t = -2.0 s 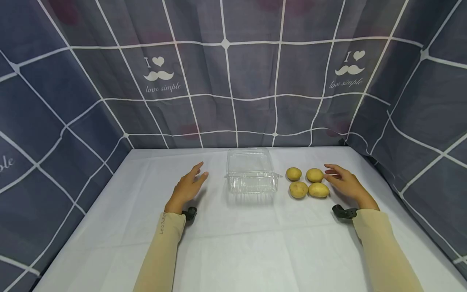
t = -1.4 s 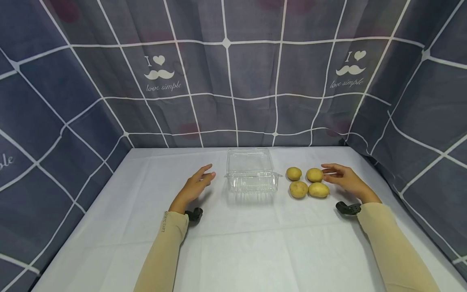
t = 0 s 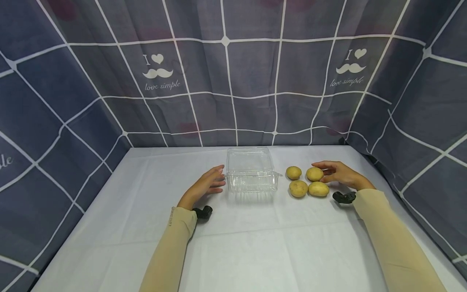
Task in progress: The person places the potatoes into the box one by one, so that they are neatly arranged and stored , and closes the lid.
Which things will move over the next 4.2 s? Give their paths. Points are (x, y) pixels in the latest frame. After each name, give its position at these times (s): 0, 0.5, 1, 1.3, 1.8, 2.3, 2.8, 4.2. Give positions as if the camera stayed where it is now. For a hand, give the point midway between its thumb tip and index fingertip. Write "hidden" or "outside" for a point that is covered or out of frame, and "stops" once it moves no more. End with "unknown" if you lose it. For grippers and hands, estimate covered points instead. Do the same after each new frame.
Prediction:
small yellow potato: (314, 174) (314, 174) (314, 174) (315, 174) (316, 173) (317, 170) (315, 168) (303, 167)
right hand: (317, 174) (316, 174) (316, 174) (316, 175) (317, 174) (318, 171) (317, 168) (305, 167)

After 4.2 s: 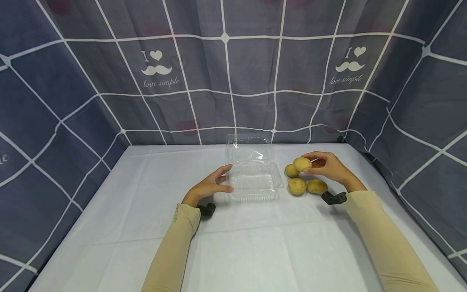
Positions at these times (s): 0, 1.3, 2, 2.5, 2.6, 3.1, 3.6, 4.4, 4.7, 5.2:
small yellow potato: (302, 165) (291, 168) (285, 170) (281, 172) (279, 172) (273, 173) (266, 174) (255, 175) (252, 177) (248, 181)
right hand: (304, 165) (292, 168) (286, 170) (281, 173) (280, 173) (274, 174) (267, 174) (256, 176) (252, 178) (247, 181)

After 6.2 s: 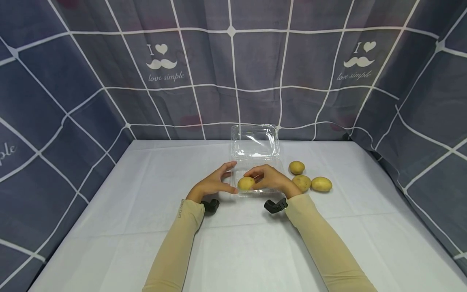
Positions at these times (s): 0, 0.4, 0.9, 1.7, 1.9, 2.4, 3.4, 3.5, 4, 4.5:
right hand: (247, 184) (246, 185) (246, 185) (246, 183) (246, 182) (249, 173) (266, 170) (268, 169) (279, 169) (292, 168)

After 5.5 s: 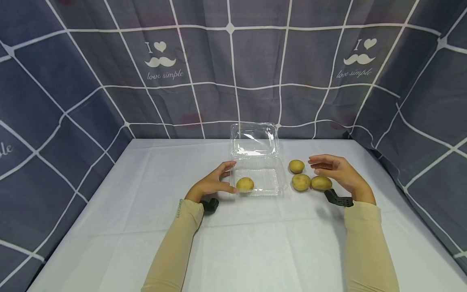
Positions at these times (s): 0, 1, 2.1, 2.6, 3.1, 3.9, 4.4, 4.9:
oblong yellow potato: (321, 183) (321, 183) (322, 183) (321, 182) (323, 178) (316, 170) (308, 166) (299, 164)
right hand: (312, 166) (322, 173) (323, 184) (323, 184) (324, 179) (319, 170) (312, 167) (304, 164)

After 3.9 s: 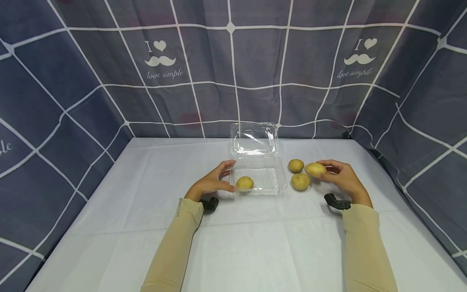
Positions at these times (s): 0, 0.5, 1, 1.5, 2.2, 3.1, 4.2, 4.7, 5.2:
oblong yellow potato: (316, 170) (308, 166) (299, 164) (293, 162) (280, 162) (266, 166) (252, 169) (248, 170) (245, 171)
right hand: (318, 170) (311, 166) (303, 163) (295, 162) (282, 163) (268, 167) (252, 168) (249, 169) (245, 170)

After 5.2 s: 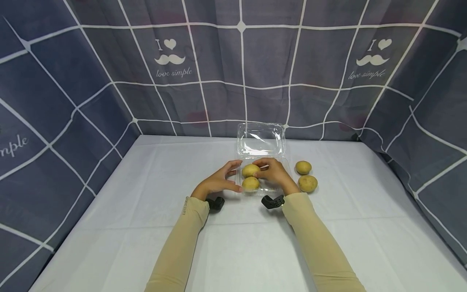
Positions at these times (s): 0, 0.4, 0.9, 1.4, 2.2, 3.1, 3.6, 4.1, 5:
right hand: (252, 170) (251, 170) (252, 170) (255, 170) (264, 170) (284, 165) (296, 164) (304, 165) (309, 173)

